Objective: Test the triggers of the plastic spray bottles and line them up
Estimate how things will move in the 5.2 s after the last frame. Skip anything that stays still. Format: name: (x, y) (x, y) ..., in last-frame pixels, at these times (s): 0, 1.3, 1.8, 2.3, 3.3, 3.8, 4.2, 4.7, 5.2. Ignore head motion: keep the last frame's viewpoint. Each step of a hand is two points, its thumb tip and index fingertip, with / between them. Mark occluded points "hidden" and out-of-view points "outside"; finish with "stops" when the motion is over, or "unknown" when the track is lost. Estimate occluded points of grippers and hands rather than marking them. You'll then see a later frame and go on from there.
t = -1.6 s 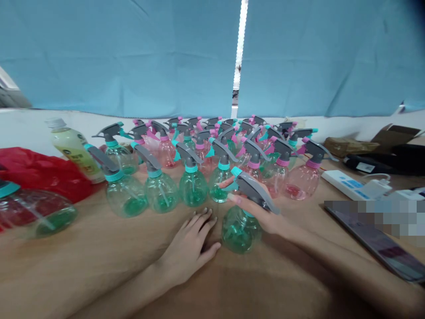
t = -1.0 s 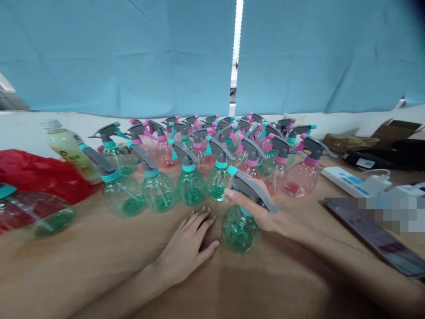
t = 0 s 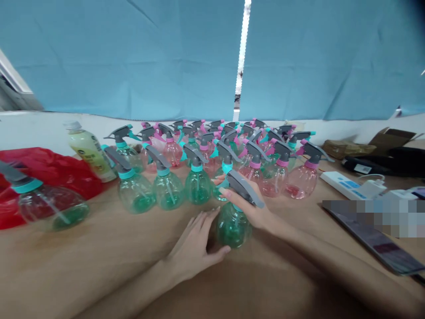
green spray bottle with grey head: (234, 215) (84, 241) (92, 206) (96, 192) stops
green spray bottle with grey head: (134, 185) (134, 185) (134, 185) (132, 192) (211, 235) (245, 224) (236, 213) stops
left hand: (224, 246)/(221, 211) (99, 256)/(78, 231) (93, 219)/(72, 205) (92, 210)/(70, 193) (223, 262)/(209, 219) (262, 255)/(241, 205) (233, 246)/(222, 209) (227, 244)/(222, 217) (227, 244)/(222, 218)
right hand: (221, 193)/(218, 184) (53, 270)/(59, 210) (94, 170)/(112, 152) (110, 171)/(122, 166) (208, 260)/(206, 216) (231, 201)/(230, 191) (224, 190)/(223, 183) (224, 193)/(220, 184) (225, 193)/(219, 180)

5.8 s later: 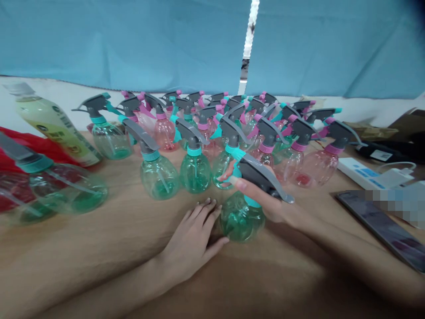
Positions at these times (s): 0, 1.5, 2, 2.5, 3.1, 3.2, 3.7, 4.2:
right hand: (231, 182)/(230, 186) (232, 187)/(227, 184) (230, 186)/(223, 176) (230, 187)/(223, 179) (233, 182)/(236, 192) (233, 180)/(235, 191) (233, 186)/(226, 178) (233, 188)/(226, 178)

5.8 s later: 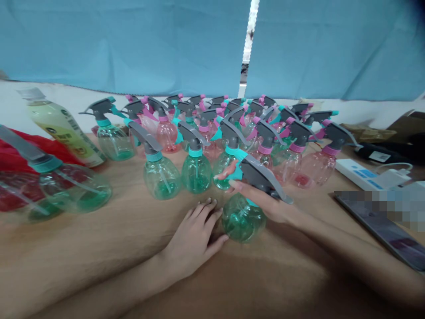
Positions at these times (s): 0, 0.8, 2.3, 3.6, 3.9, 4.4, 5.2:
right hand: (232, 184)/(224, 182) (230, 185)/(225, 179) (231, 188)/(223, 172) (232, 182)/(235, 186) (232, 184)/(233, 184) (231, 186)/(225, 172) (232, 186)/(226, 171)

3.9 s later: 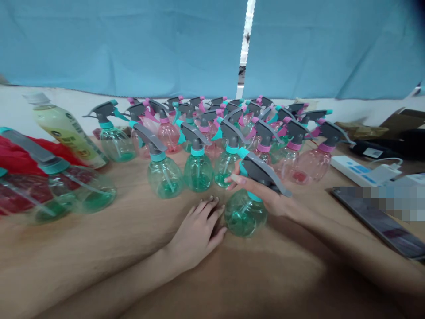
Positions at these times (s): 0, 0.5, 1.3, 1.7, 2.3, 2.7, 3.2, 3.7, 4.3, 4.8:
green spray bottle with grey head: (247, 204) (245, 203) (244, 203) (245, 203) (247, 203) (248, 204) (234, 207) (115, 233) (122, 186) (121, 179)
green spray bottle with grey head: (163, 169) (163, 169) (163, 169) (163, 169) (163, 169) (163, 169) (163, 169) (163, 169) (163, 169) (160, 177)
left hand: (224, 229)/(224, 212) (224, 229)/(224, 212) (225, 228)/(225, 212) (224, 229)/(224, 212) (224, 229)/(224, 211) (223, 229)/(224, 212) (226, 244)/(219, 202) (140, 239)/(116, 213) (127, 200)/(103, 180) (128, 194)/(103, 171)
right hand: (234, 180)/(235, 181) (233, 181)/(227, 170) (234, 182)/(228, 168) (234, 182)/(228, 169) (234, 177)/(232, 178) (235, 180)/(231, 176) (221, 185)/(226, 157) (36, 246)/(67, 180) (120, 143)/(125, 122) (137, 145)/(132, 131)

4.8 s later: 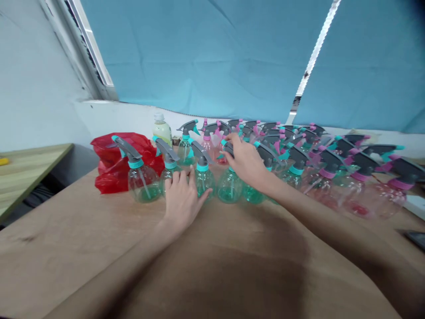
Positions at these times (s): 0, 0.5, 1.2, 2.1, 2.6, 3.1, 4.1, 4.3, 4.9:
green spray bottle with grey head: (230, 179) (242, 197) (297, 228) (304, 217) (316, 218) stops
left hand: (209, 187)/(195, 167) (245, 221)/(229, 189) (321, 265)/(296, 213) (310, 249)/(295, 208) (300, 247)/(285, 215) (301, 247)/(285, 216) (302, 247)/(284, 217) (300, 244)/(285, 217) (295, 241)/(286, 217)
right hand: (227, 152)/(224, 140) (237, 168)/(234, 155) (320, 230)/(311, 188) (322, 191)/(315, 186) (320, 195)/(315, 187) (322, 194)/(317, 189) (325, 194)/(317, 186) (323, 196)/(315, 181) (320, 205)/(309, 181)

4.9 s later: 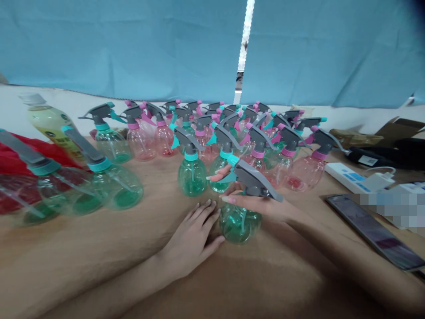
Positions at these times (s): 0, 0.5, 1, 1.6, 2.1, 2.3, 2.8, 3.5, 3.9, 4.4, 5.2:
right hand: (226, 202)/(214, 175) (229, 197)/(217, 172) (228, 185)/(226, 184) (231, 183)/(227, 182) (230, 186)/(226, 171) (230, 186)/(226, 173) (230, 185)/(226, 171) (230, 186)/(227, 173) (230, 186)/(226, 173) (231, 184)/(228, 178) (235, 180)/(233, 189)

